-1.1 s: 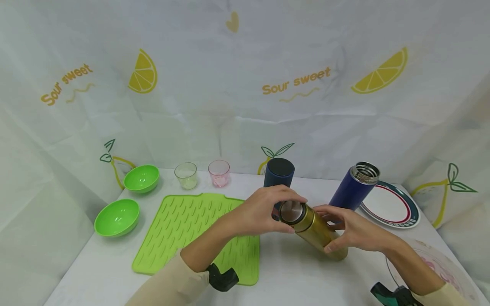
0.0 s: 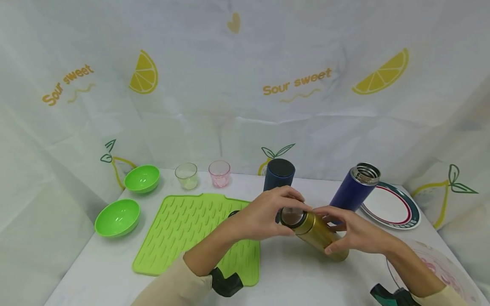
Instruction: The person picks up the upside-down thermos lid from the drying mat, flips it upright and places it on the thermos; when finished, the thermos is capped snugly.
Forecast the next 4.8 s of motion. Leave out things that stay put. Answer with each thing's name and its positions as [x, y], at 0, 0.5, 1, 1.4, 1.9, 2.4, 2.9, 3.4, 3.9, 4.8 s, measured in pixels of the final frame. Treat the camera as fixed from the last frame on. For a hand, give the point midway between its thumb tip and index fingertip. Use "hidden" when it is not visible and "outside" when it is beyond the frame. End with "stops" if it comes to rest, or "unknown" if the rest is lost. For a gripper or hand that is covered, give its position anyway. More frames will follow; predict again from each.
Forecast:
gold thermos: [318, 235] [319, 234] [320, 235] [319, 233] [319, 233] [316, 235] [316, 236] [317, 236] [315, 220] [309, 200]
gold lid with steel top: [296, 217] [295, 216] [296, 217] [296, 212] [295, 214] [291, 217] [292, 218] [292, 218] [313, 197] [320, 175]
left hand: [311, 222] [310, 222] [313, 223] [316, 218] [315, 219] [311, 226] [309, 231] [309, 229] [269, 211] [240, 219]
right hand: [323, 231] [322, 231] [323, 230] [323, 230] [321, 231] [320, 231] [320, 233] [320, 233] [324, 218] [318, 197]

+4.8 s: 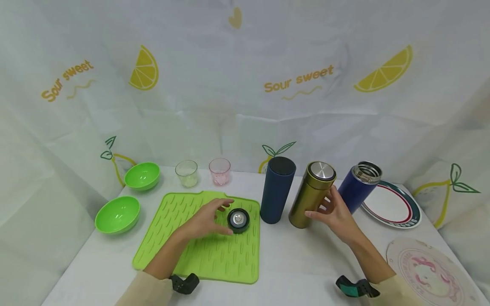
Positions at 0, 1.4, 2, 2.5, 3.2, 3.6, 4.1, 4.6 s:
blue lid with black top: [238, 220] [237, 219] [256, 216] [268, 221] [274, 221] [273, 217] [274, 216] [279, 212]
left hand: [240, 217] [245, 221] [263, 220] [275, 225] [274, 217] [274, 217] [275, 217] [279, 214]
right hand: [319, 196] [328, 201] [313, 217] [286, 228] [290, 229] [295, 230] [292, 219] [295, 217]

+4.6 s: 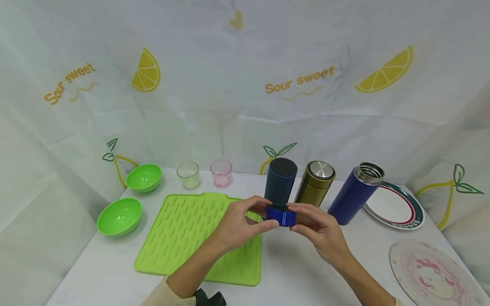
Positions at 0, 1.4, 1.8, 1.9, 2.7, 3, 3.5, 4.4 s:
blue lid with black top: [281, 215] [269, 219] [268, 220] [268, 220] [277, 219] [300, 218] [329, 207] [339, 212]
royal blue thermos: [354, 194] [354, 194] [355, 194] [355, 194] [356, 200] [359, 212] [359, 229] [355, 240]
left hand: [281, 215] [274, 224] [273, 224] [273, 225] [282, 225] [303, 226] [331, 219] [344, 221]
right hand: [297, 219] [383, 195] [366, 195] [365, 195] [363, 200] [366, 210] [364, 226] [360, 234]

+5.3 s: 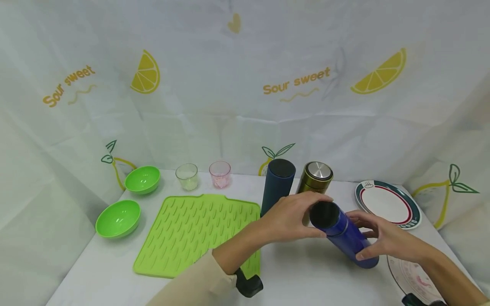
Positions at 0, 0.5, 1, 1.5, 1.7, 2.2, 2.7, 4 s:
left hand: [336, 219] [337, 224] [339, 222] [341, 219] [339, 224] [340, 226] [339, 224] [338, 231]

